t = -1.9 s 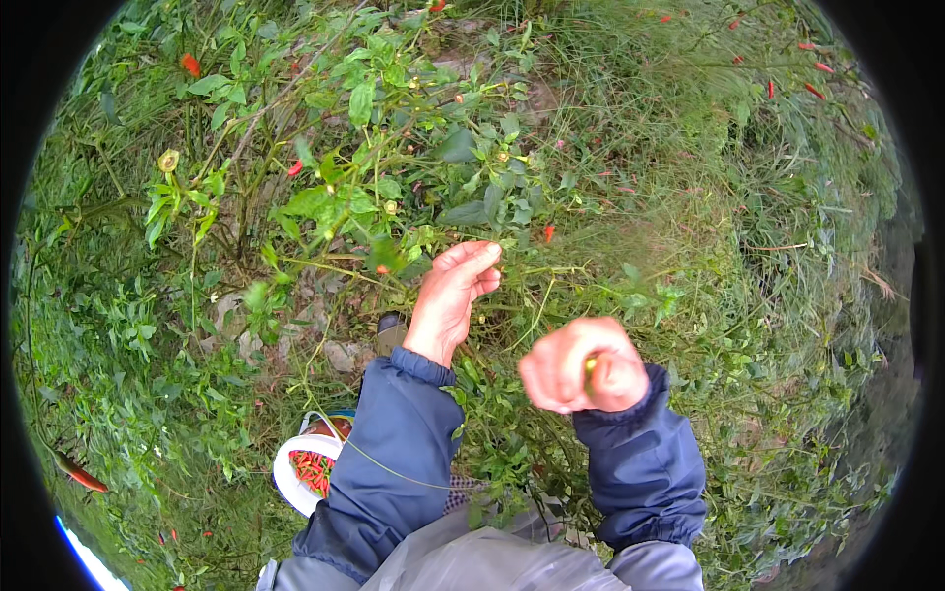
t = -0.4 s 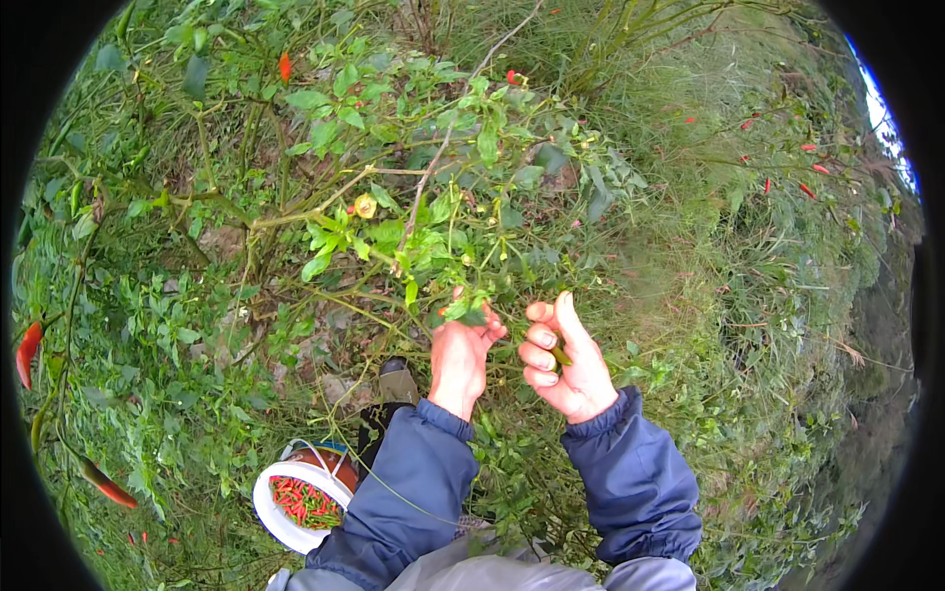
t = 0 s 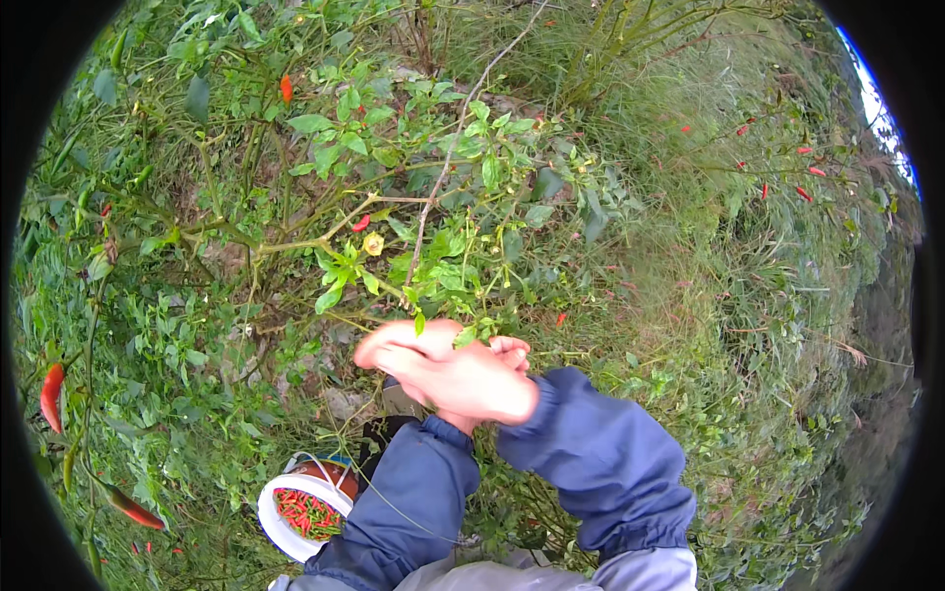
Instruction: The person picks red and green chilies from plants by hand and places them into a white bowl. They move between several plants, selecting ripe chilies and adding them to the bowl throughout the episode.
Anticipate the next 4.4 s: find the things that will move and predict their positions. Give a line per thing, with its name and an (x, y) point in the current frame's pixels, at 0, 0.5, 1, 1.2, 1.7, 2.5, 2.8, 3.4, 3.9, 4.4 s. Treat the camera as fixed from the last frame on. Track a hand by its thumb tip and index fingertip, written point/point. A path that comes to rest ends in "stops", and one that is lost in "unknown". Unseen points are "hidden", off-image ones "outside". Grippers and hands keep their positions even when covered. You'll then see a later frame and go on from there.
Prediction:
left hand: (524, 358)/(526, 348) (506, 437)/(518, 433) (494, 367)/(483, 345) (496, 363)/(489, 355) (482, 378)/(484, 369) (485, 369)/(486, 362) (484, 369)/(485, 361) (483, 364)/(484, 352) (485, 366)/(486, 357) (483, 369)/(485, 361)
right hand: (385, 350)/(373, 340) (456, 340)/(461, 340) (447, 415)/(450, 412) (469, 417)/(466, 408) (633, 272)/(624, 277) (621, 317)/(614, 304) (614, 318)/(614, 309) (644, 332)/(641, 330) (698, 359)/(695, 359) (608, 383)/(606, 382)

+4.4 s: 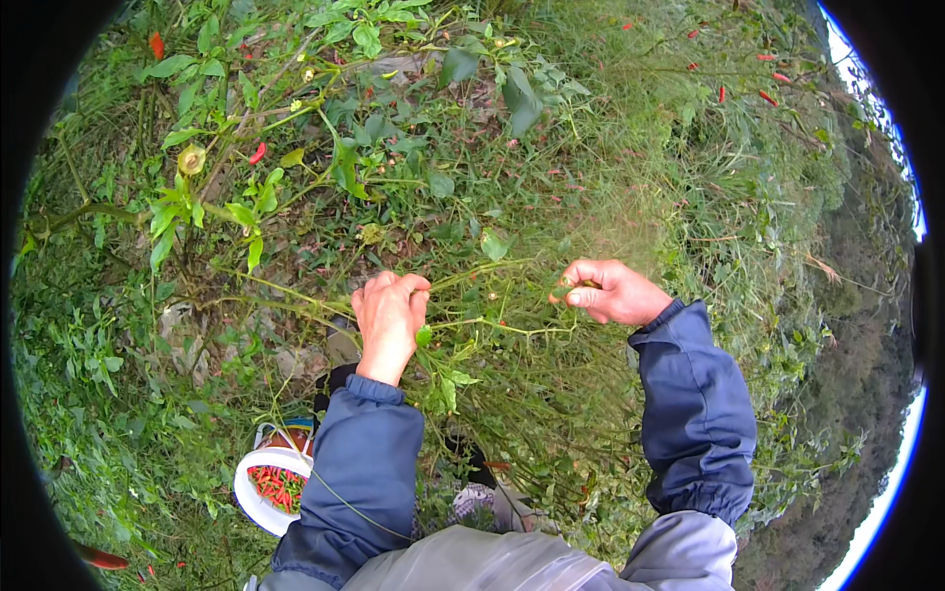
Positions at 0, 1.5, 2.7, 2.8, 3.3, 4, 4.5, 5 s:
handful of red and green chilies: (582, 285) (467, 338) (443, 338) (461, 330) (460, 295) (428, 177) hidden hidden
left hand: (422, 298)/(424, 289) (459, 273)/(460, 279) (412, 253)/(416, 255) (407, 242)/(420, 256) (450, 253)/(452, 236) (396, 256)/(404, 254) (362, 231)/(338, 205) (319, 242)/(317, 236)
right hand: (567, 297)/(565, 296) (457, 307)/(458, 326) (435, 350)/(424, 344) (470, 299)/(455, 302) (461, 262)/(446, 256) (413, 147)/(405, 143) (408, 330)/(411, 318) (391, 234)/(408, 202)

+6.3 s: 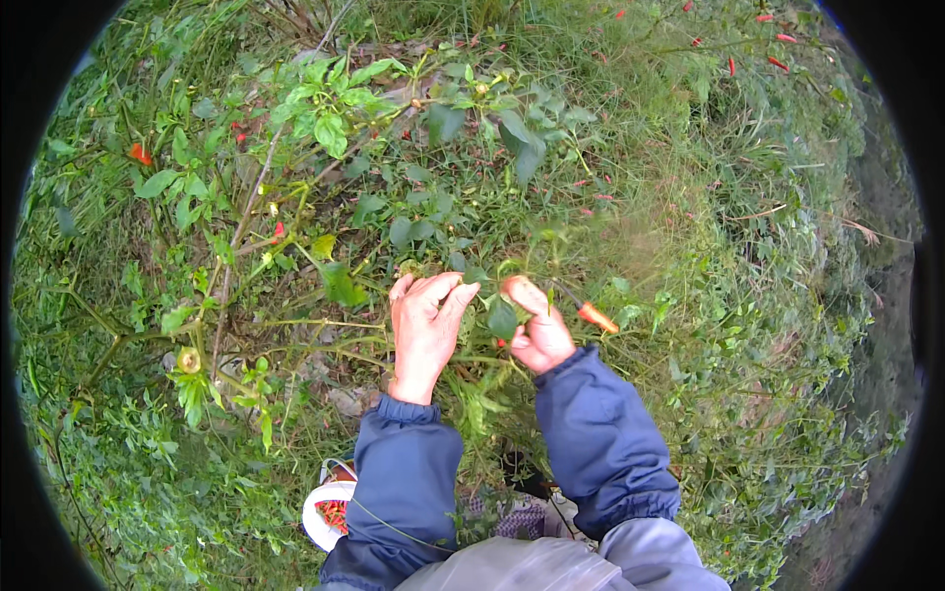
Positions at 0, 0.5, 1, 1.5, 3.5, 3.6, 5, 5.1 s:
handful of red and green chilies: (505, 340) (665, 326) (601, 341) (688, 402) hidden hidden (548, 290) (546, 291)
left hand: (471, 285)/(467, 280) (483, 294)/(474, 290) (490, 302)/(481, 300) (503, 336)/(498, 337) (491, 296)/(496, 273) (496, 299)/(501, 276) (494, 295)/(489, 293) (492, 295)/(488, 294)
right hand: (515, 288)/(511, 285) (626, 333)/(626, 317) (566, 342)/(581, 337) (711, 379)/(689, 384) (445, 302)/(433, 278) (442, 307)/(431, 279) (519, 302)/(516, 283) (520, 302)/(515, 282)

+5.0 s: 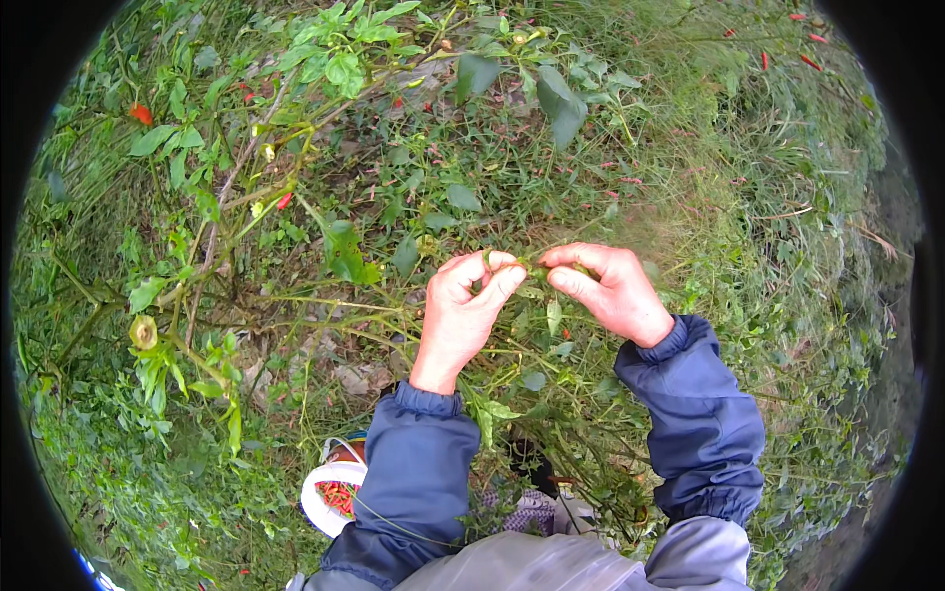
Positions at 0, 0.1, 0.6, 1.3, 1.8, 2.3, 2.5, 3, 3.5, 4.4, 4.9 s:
handful of red and green chilies: (579, 272) (576, 272) (585, 266) (551, 233) (528, 212) hidden hidden hidden hidden (528, 288) (515, 292)
left hand: (520, 274)/(514, 271) (518, 273)/(513, 272) (491, 252)/(489, 246) (521, 265)/(512, 256) (437, 243)/(451, 240) (452, 255)/(462, 244) (427, 238)/(437, 224) (413, 216)/(418, 191) (399, 238)/(406, 217) (473, 221)/(481, 203) (473, 220)/(482, 203)
right hand: (547, 283)/(544, 261) (548, 282)/(543, 261) (550, 263)/(549, 263) (539, 230)/(542, 229) (513, 161)/(502, 161) (389, 78)/(389, 73) (417, 76)/(422, 73) (390, 238)/(366, 210) (364, 273)/(360, 213) (487, 284)/(486, 290) (472, 290)/(474, 288)

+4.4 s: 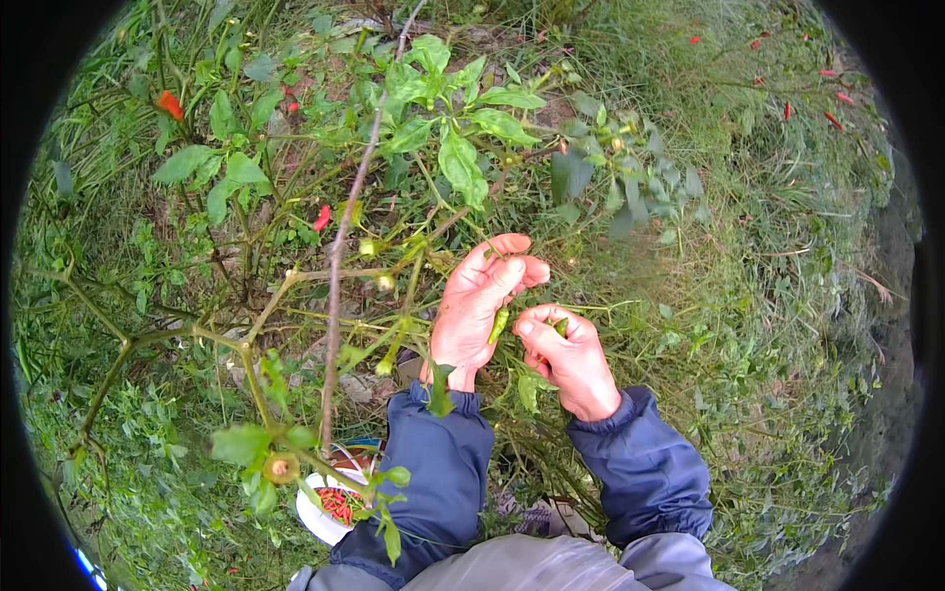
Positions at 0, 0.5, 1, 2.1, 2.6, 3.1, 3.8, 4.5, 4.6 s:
handful of red and green chilies: (558, 328) (545, 330) (620, 381) outside hidden hidden hidden hidden hidden
left hand: (515, 261)/(521, 241) (514, 259)/(521, 240) (460, 273)/(473, 238) outside outside/(469, 584) outside/(468, 576) outside/(517, 587) outside outside
right hand: (521, 321)/(517, 325) (505, 326)/(506, 322) (638, 349)/(617, 374) outside (374, 563)/(388, 522) (515, 534)/(525, 513) (441, 588)/(455, 563) (533, 553)/(526, 523) (500, 590)/(477, 572)

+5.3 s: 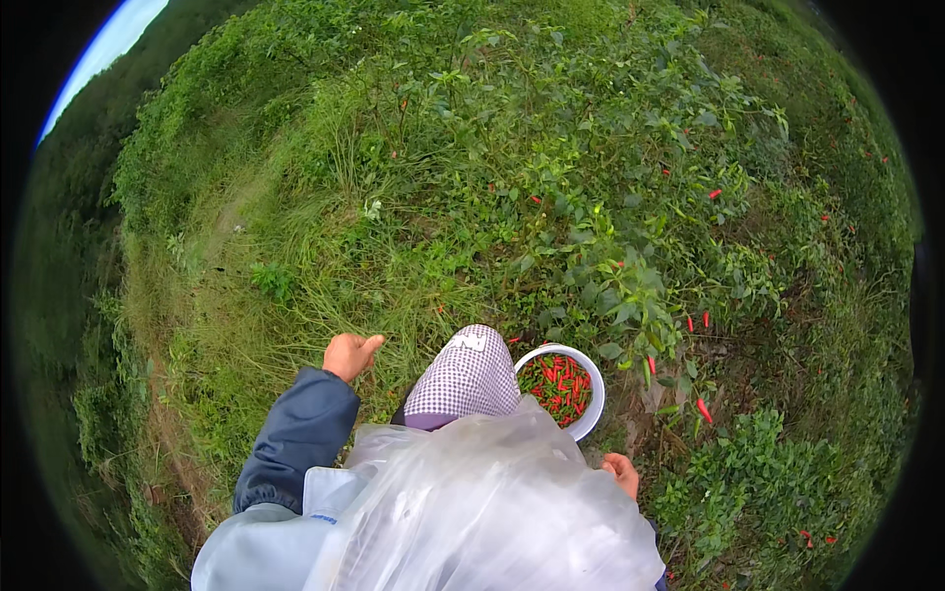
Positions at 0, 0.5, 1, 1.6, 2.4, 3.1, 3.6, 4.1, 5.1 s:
small green chili: hidden hidden hidden hidden (573, 420) (555, 395) hidden hidden hidden
leafy chili sprig: hidden hidden hidden (554, 322) (604, 435) (653, 474) hidden hidden hidden
slender green chili: (646, 371) (646, 371) (646, 371) (646, 371) (646, 371) (646, 371) (646, 371) (638, 356) (607, 406)
left hand: (379, 340)/(369, 357) (451, 189)/(465, 177) (441, 206)/(439, 208) (528, 324)/(533, 328) (566, 429)/(570, 419) (551, 399)/(558, 392) (556, 359)/(557, 361) (615, 318)/(613, 332) (602, 335)/(599, 340)
right hand: (604, 467)/(606, 460) (599, 454)/(600, 452) (598, 432)/(599, 429) (591, 402)/(595, 394) (580, 424)/(598, 413) (652, 492)/(652, 487) (643, 495)/(649, 489) (629, 359)/(639, 357) (618, 397)/(609, 386)

